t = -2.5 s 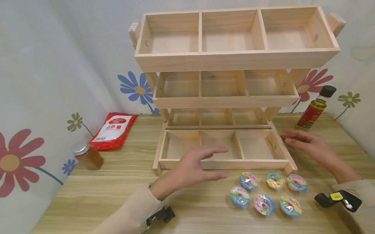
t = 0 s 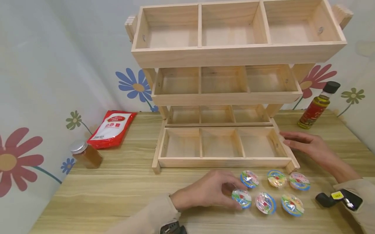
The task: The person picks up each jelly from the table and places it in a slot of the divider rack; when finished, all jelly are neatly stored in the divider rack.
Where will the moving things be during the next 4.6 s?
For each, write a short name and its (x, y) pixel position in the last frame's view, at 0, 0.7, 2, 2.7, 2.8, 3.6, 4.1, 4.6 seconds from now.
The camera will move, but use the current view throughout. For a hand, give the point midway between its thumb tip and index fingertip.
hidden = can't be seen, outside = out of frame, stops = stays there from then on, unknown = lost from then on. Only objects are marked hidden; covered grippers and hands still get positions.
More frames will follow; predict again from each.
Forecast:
green and blue jelly cup: (241, 198) (241, 198) (265, 152) (268, 139) stops
left hand: (238, 197) (238, 196) (261, 151) (265, 139) (265, 138) (262, 136) (261, 140) (261, 140)

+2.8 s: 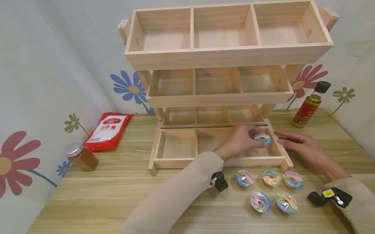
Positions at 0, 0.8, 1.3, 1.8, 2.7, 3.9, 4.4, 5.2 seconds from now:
left hand: (259, 138) (257, 135) (256, 139) (256, 140) (250, 146) (244, 175) (242, 177) (242, 178)

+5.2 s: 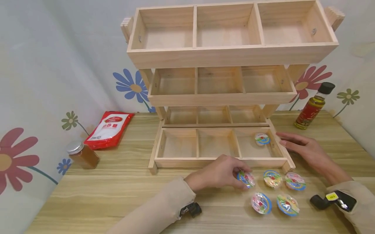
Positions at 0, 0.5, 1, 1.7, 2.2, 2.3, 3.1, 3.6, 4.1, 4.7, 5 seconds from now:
pink, green and blue jelly cup: (246, 179) (247, 178) (255, 171) (263, 150) (262, 146) (264, 146) (266, 148) stops
left hand: (243, 179) (245, 179) (253, 172) (261, 152) (261, 147) (262, 147) (263, 148) (263, 150) (263, 150) (259, 148) (258, 152)

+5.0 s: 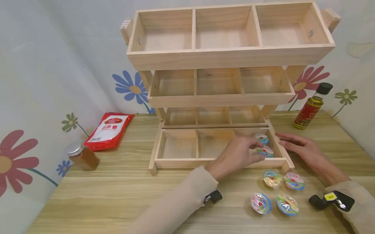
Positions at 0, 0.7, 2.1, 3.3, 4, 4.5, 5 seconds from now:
pink and blue jelly cup: (261, 203) (261, 203) (261, 203) (259, 197) (253, 168) (243, 150) (232, 135)
left hand: (258, 153) (261, 185) (256, 202) (254, 197) (249, 168) (238, 151) (229, 136)

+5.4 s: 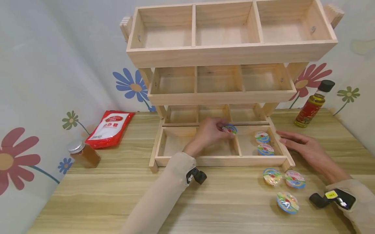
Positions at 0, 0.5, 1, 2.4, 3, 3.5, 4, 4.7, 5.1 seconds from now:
left hand: (226, 130) (224, 133) (223, 134) (233, 137) (264, 158) (271, 168) (270, 174) stops

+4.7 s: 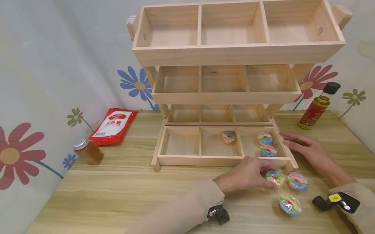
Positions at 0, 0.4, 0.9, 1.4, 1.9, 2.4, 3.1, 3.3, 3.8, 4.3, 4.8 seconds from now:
yellow jelly cup: (275, 177) (275, 178) (275, 178) (274, 177) (270, 167) (254, 152) (232, 140) (229, 140) (228, 144) (228, 147) (229, 149)
left hand: (272, 177) (273, 178) (272, 178) (271, 177) (268, 167) (252, 153) (230, 140) (228, 140) (226, 144) (227, 147) (227, 148)

